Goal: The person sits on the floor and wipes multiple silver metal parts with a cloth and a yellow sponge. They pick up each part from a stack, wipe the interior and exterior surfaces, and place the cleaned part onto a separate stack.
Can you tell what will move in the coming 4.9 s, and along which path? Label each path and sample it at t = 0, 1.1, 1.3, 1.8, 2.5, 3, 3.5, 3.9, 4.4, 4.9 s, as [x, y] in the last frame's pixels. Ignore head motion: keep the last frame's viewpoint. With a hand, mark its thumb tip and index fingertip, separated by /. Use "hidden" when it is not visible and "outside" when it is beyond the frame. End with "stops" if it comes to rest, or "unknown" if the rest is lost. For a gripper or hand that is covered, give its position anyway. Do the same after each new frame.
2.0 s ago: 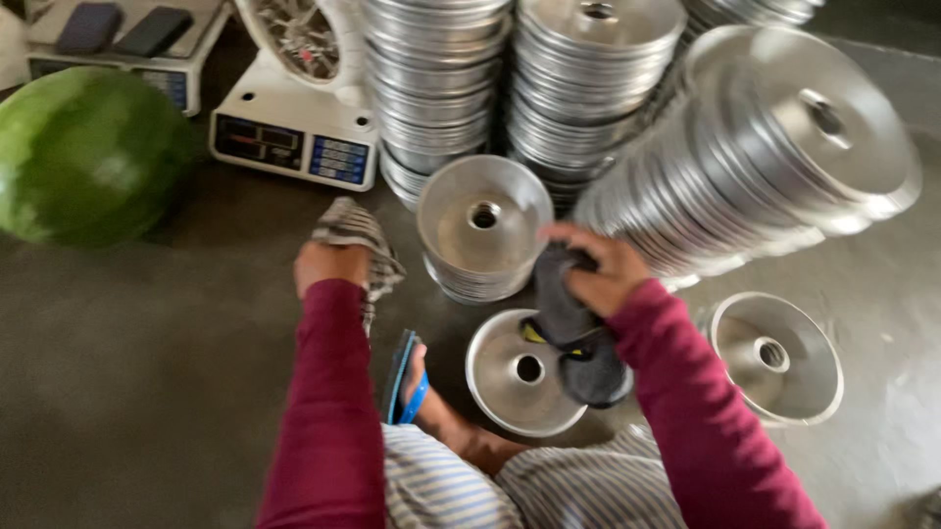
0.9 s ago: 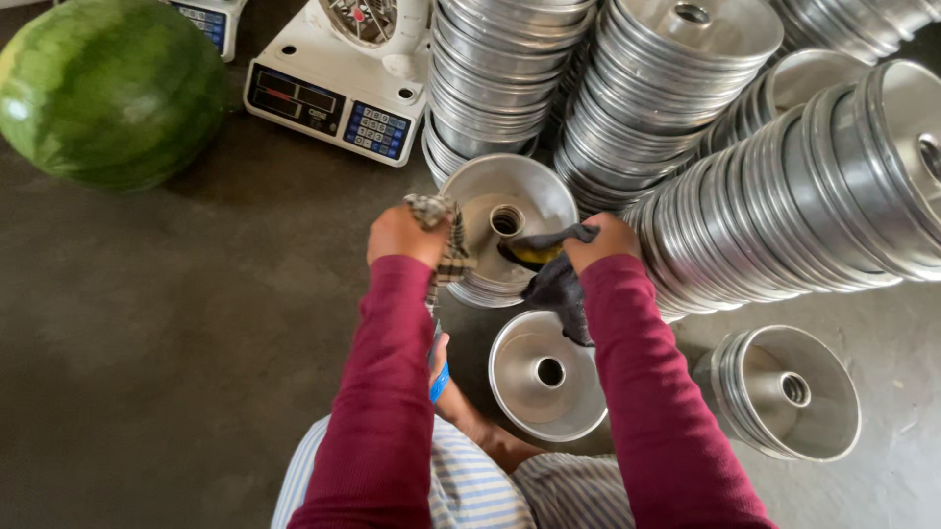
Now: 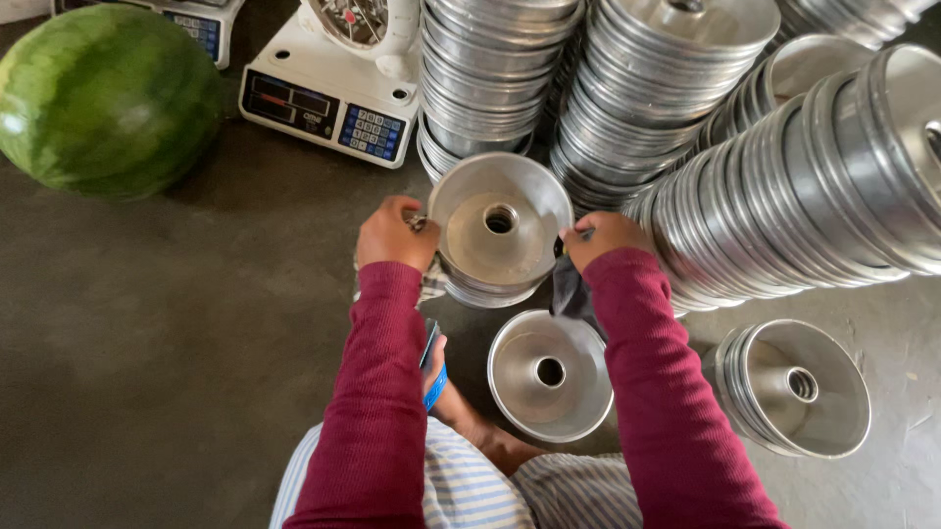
checkered cloth: [428, 267] [424, 274] [426, 288] [428, 292] [422, 289] [503, 306] [479, 257] [491, 282] [504, 324] [473, 332]
gray and yellow cloth: [570, 285] [586, 277] [584, 280] [579, 300] [597, 314] [656, 420] [670, 463] [665, 464] [636, 459] [627, 492]
silver tube cake pan: [500, 220] [528, 179] [527, 195] [525, 211] [556, 203] [628, 244] [630, 281] [634, 272] [608, 265] [566, 284]
left hand: [434, 224]/[417, 205] [443, 225]/[428, 212] [448, 244]/[435, 225] [448, 248]/[439, 235] [418, 237]/[416, 249] [480, 284]/[497, 279] [502, 275]/[487, 260] [440, 293]/[456, 286] [488, 305]/[511, 297] [464, 321]/[489, 300]
right hand: [564, 233]/[582, 232] [597, 214]/[619, 206] [601, 234]/[618, 231] [596, 254]/[609, 252] [626, 249]/[647, 248] [710, 330]/[697, 314] [732, 379]/[719, 356] [736, 379]/[723, 358] [706, 379]/[691, 354] [643, 394]/[621, 372]

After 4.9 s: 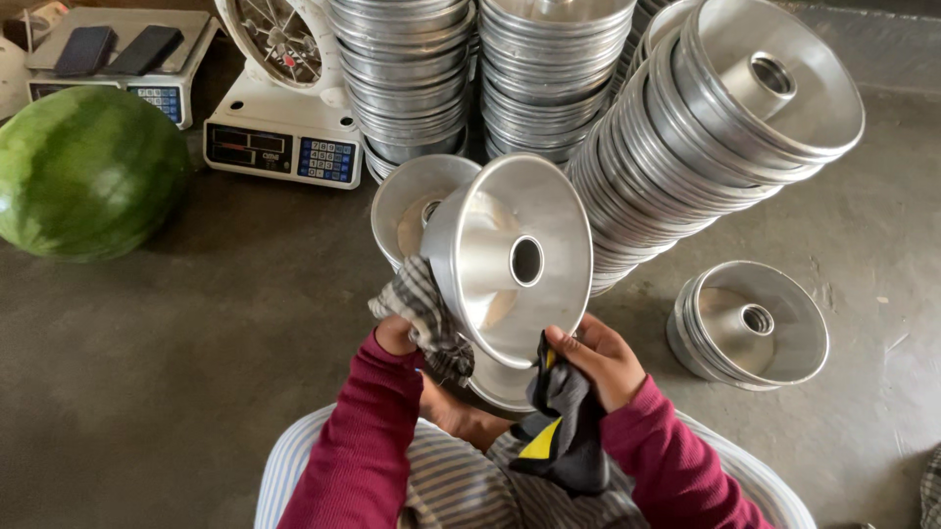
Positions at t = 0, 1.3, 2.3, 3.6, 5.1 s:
checkered cloth: [423, 313] [439, 304] [498, 353] [447, 323] [417, 312]
gray and yellow cloth: [559, 423] [658, 306] hidden [558, 377] [515, 346]
silver tube cake pan: [515, 260] [512, 268] [560, 354] [520, 320] [512, 307]
left hand: [412, 304]/[434, 282] [433, 295]/[448, 279] [499, 365]/[515, 353] [460, 341]/[488, 312] [443, 319]/[454, 295]
right hand: [560, 334]/[545, 321] [758, 293]/[710, 262] [538, 343]/[529, 302] [542, 299]/[532, 285] [501, 395]/[482, 357]

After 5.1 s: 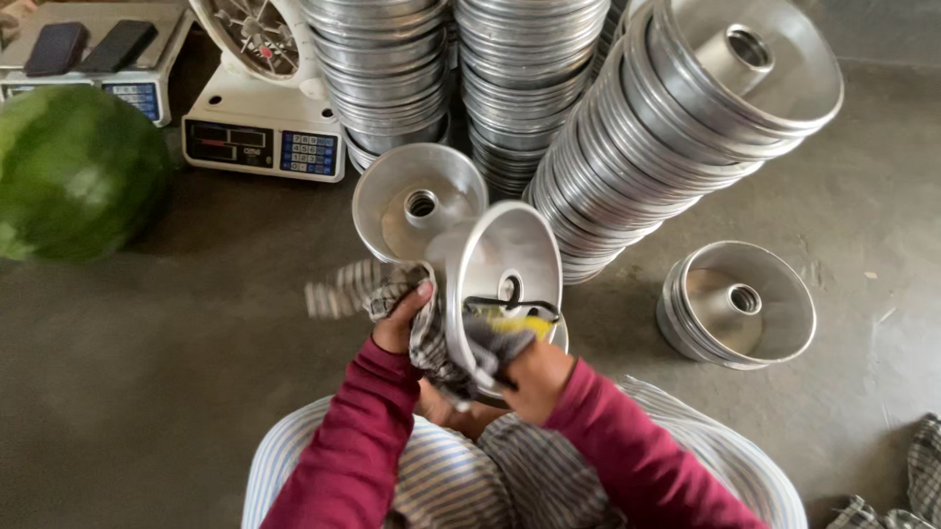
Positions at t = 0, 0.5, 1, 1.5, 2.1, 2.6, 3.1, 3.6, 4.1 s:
checkered cloth: [404, 306] [421, 309] [418, 312] [435, 312] [468, 312] [470, 313] [423, 318] [446, 329] [413, 318]
gray and yellow cloth: [503, 335] [528, 350] [531, 313] [534, 344] [548, 328] [553, 365] [530, 268] [497, 343] [593, 379]
silver tube cake pan: [500, 297] [499, 294] [489, 281] [484, 273] [514, 276] [514, 279] [493, 330] [518, 308] [502, 309]
left hand: [431, 311]/[442, 287] [430, 320]/[447, 296] [433, 309]/[443, 290] [445, 302]/[460, 290] [477, 327]/[490, 310] [490, 334]/[498, 305] [445, 299]/[463, 289] [450, 294]/[468, 285] [416, 301]/[445, 280]
right hand: [490, 386]/[470, 348] [510, 382]/[500, 373] [516, 366]/[498, 351] [512, 355]/[502, 341] [528, 391]/[523, 300] [513, 347]/[494, 317] [506, 328]/[500, 285] [503, 369]/[482, 343] [620, 345]/[608, 334]

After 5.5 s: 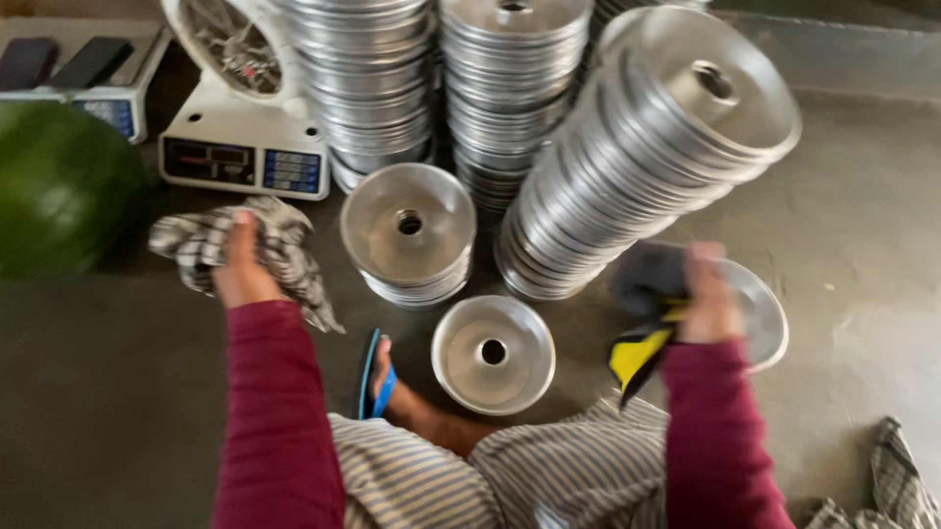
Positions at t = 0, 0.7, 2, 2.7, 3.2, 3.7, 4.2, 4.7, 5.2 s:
checkered cloth: [257, 253] [295, 238] [308, 268] [278, 250] [313, 309] [403, 312] [408, 333] [429, 357] [436, 333]
gray and yellow cloth: [647, 313] [490, 276] [472, 237] [508, 300] [571, 395] [581, 400] [598, 377] [518, 329] [576, 436]
silver tube cake pan: [407, 222] [394, 228] [378, 233] [449, 170] [513, 244] [512, 258] [486, 271] [509, 345] [567, 342]
left hand: [239, 214]/[259, 213] [341, 244]/[329, 239] [333, 273]/[332, 265] [247, 284]/[254, 239] [303, 288]/[307, 243] [410, 326]/[415, 288] [404, 306]/[435, 284] [428, 326]/[452, 314] [454, 355]/[470, 321]
right hand: [691, 265]/[682, 248] [467, 237]/[489, 233] [470, 260]/[477, 249] [515, 223]/[520, 218] [589, 295]/[583, 296] [587, 309]/[575, 297] [596, 316]/[592, 307] [480, 372]/[469, 334] [548, 333]/[536, 300]

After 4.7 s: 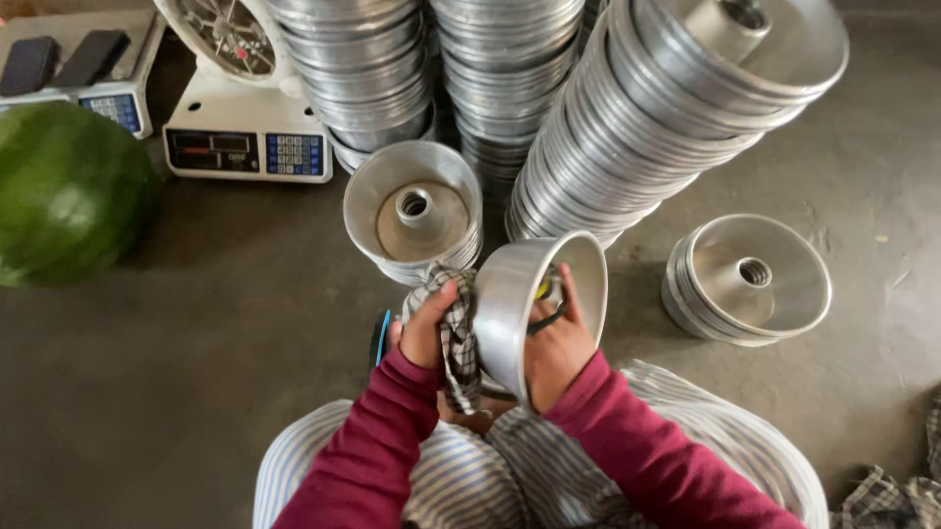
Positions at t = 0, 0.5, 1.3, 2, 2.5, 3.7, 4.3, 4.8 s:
checkered cloth: [453, 331] [460, 302] [491, 332] [461, 311] [442, 300] [484, 317] [466, 330] [459, 308]
gray and yellow cloth: [547, 297] [613, 406] [565, 300] [651, 276] [686, 309] [620, 310] [557, 353] [553, 351]
silver tube cake pan: [538, 313] [607, 306] [562, 307] [527, 286] [505, 267] [563, 334] [520, 321] [512, 320]
left hand: [451, 298]/[476, 286] [480, 326]/[495, 289] [517, 332]/[519, 313] [459, 290]/[478, 271] [439, 276]/[450, 251] [530, 390]/[529, 319] [472, 302]/[499, 295] [480, 299]/[500, 291]
right hand: [508, 343]/[494, 303] [579, 299]/[565, 265] [526, 332]/[519, 301] [723, 253]/[702, 231] [742, 266]/[716, 213] [533, 296]/[523, 269] [491, 350]/[481, 320] [487, 354]/[476, 326]

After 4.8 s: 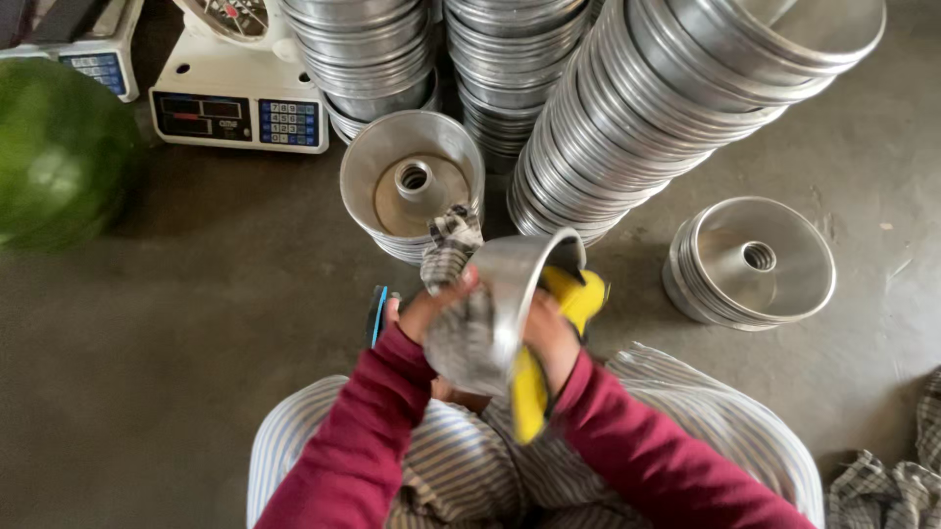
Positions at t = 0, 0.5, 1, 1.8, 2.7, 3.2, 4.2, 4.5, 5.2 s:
checkered cloth: [456, 294] [456, 327] [445, 316] [465, 313] [414, 331] [409, 320] [405, 303] [401, 309] [429, 273]
gray and yellow cloth: [553, 338] [558, 332] [559, 314] [595, 317] [523, 375] [498, 340] [522, 346] [485, 424] [601, 235]
silver tube cake pan: [510, 306] [518, 311] [513, 312] [542, 332] [479, 300] [483, 287] [462, 251] [482, 300] [515, 274]
left hand: [477, 284]/[498, 276] [487, 297]/[502, 284] [478, 305]/[491, 280] [498, 322]/[510, 310] [429, 309]/[450, 268] [399, 265]/[429, 256] [443, 302]/[451, 272] [423, 283]/[436, 259] [473, 332]/[468, 279]
right hand: [484, 341]/[472, 312] [486, 341]/[474, 312] [480, 344]/[468, 318] [525, 285]/[515, 264] [470, 376]/[463, 330] [495, 394]/[485, 357] [505, 324]/[483, 303] [457, 404]/[443, 345] [524, 282]/[504, 273]

